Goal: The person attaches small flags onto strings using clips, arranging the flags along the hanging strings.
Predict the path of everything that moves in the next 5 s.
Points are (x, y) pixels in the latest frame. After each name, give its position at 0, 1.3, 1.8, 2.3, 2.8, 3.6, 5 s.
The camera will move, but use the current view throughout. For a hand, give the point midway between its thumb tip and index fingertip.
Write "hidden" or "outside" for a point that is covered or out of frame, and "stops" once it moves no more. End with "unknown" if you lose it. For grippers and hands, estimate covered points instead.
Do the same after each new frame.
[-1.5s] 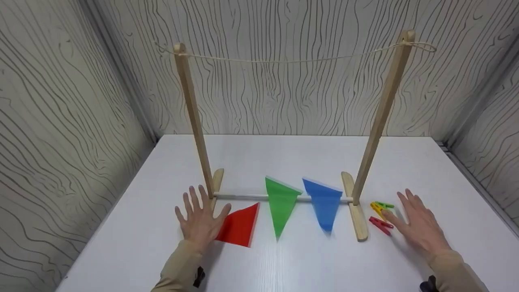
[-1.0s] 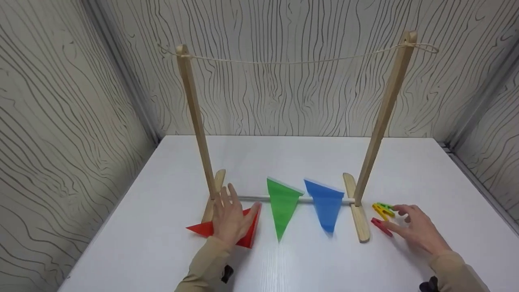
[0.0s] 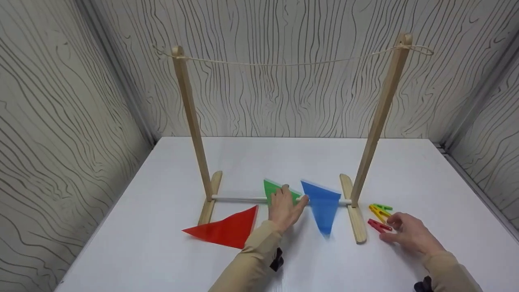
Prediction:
blue triangular flag: (323, 205) (323, 205) (322, 206) (321, 207) (313, 207) (318, 193) (316, 170)
red clothespin: (379, 226) (379, 226) (379, 227) (379, 225) (376, 216) (377, 200) (382, 165)
left hand: (303, 198) (316, 199) (316, 201) (317, 203) (319, 197) (318, 182) (314, 156)
right hand: (388, 236) (388, 237) (389, 237) (388, 236) (386, 227) (390, 201) (396, 169)

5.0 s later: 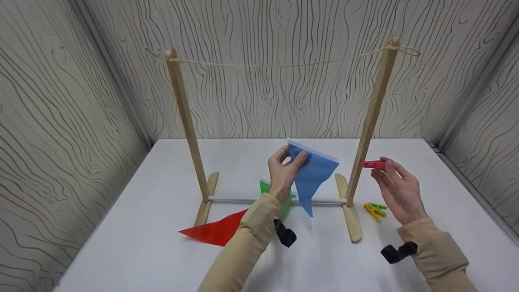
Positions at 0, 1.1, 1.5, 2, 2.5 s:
blue triangular flag: (311, 170) (319, 147) (320, 137) (325, 125) (327, 116)
red clothespin: (375, 165) (377, 118) (380, 104) (383, 87) (381, 73)
left hand: (309, 156) (309, 132) (308, 122) (310, 110) (313, 101)
right hand: (389, 168) (394, 122) (398, 107) (402, 89) (401, 74)

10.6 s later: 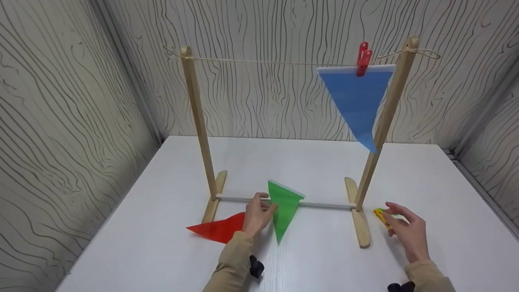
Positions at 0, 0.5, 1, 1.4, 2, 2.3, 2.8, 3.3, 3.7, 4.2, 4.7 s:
green triangular flag: (285, 208) (285, 208) (285, 208) (284, 208) (284, 210) (283, 211) (287, 216) (285, 217) (284, 218) (286, 220) (283, 212)
right hand: (389, 214) (393, 223) (393, 225) (394, 225) (394, 225) (394, 226) (392, 227) stops

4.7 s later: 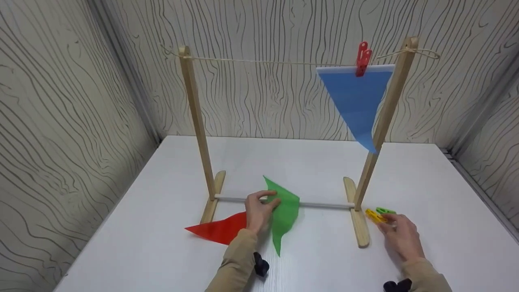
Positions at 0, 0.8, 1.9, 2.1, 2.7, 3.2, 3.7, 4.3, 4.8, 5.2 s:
green triangular flag: (282, 212) (277, 202) (278, 190) (278, 189) (276, 179) (276, 178) (280, 177) (279, 172) (280, 167) (281, 154)
yellow clothespin: (375, 217) (373, 208) (378, 197) (379, 197) (381, 193) (382, 187) (383, 183) (382, 179) (387, 170) (393, 156)
left hand: (285, 203) (279, 189) (278, 182) (277, 180) (272, 173) (271, 172) (271, 167) (269, 162) (267, 156) (265, 146)
right hand: (387, 226) (382, 219) (385, 206) (389, 207) (390, 203) (393, 198) (399, 194) (398, 187) (401, 179) (407, 164)

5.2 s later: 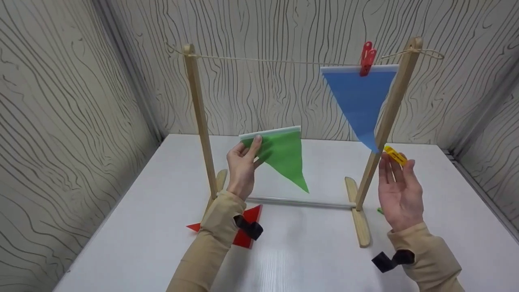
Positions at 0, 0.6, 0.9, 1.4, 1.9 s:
green triangular flag: (283, 153) (285, 145) (283, 139) (285, 131) (283, 121)
yellow clothespin: (396, 157) (389, 132) (384, 120) (376, 99) (364, 86)
left hand: (268, 145) (269, 134) (268, 127) (270, 118) (269, 108)
right hand: (410, 165) (408, 138) (405, 124) (395, 103) (384, 87)

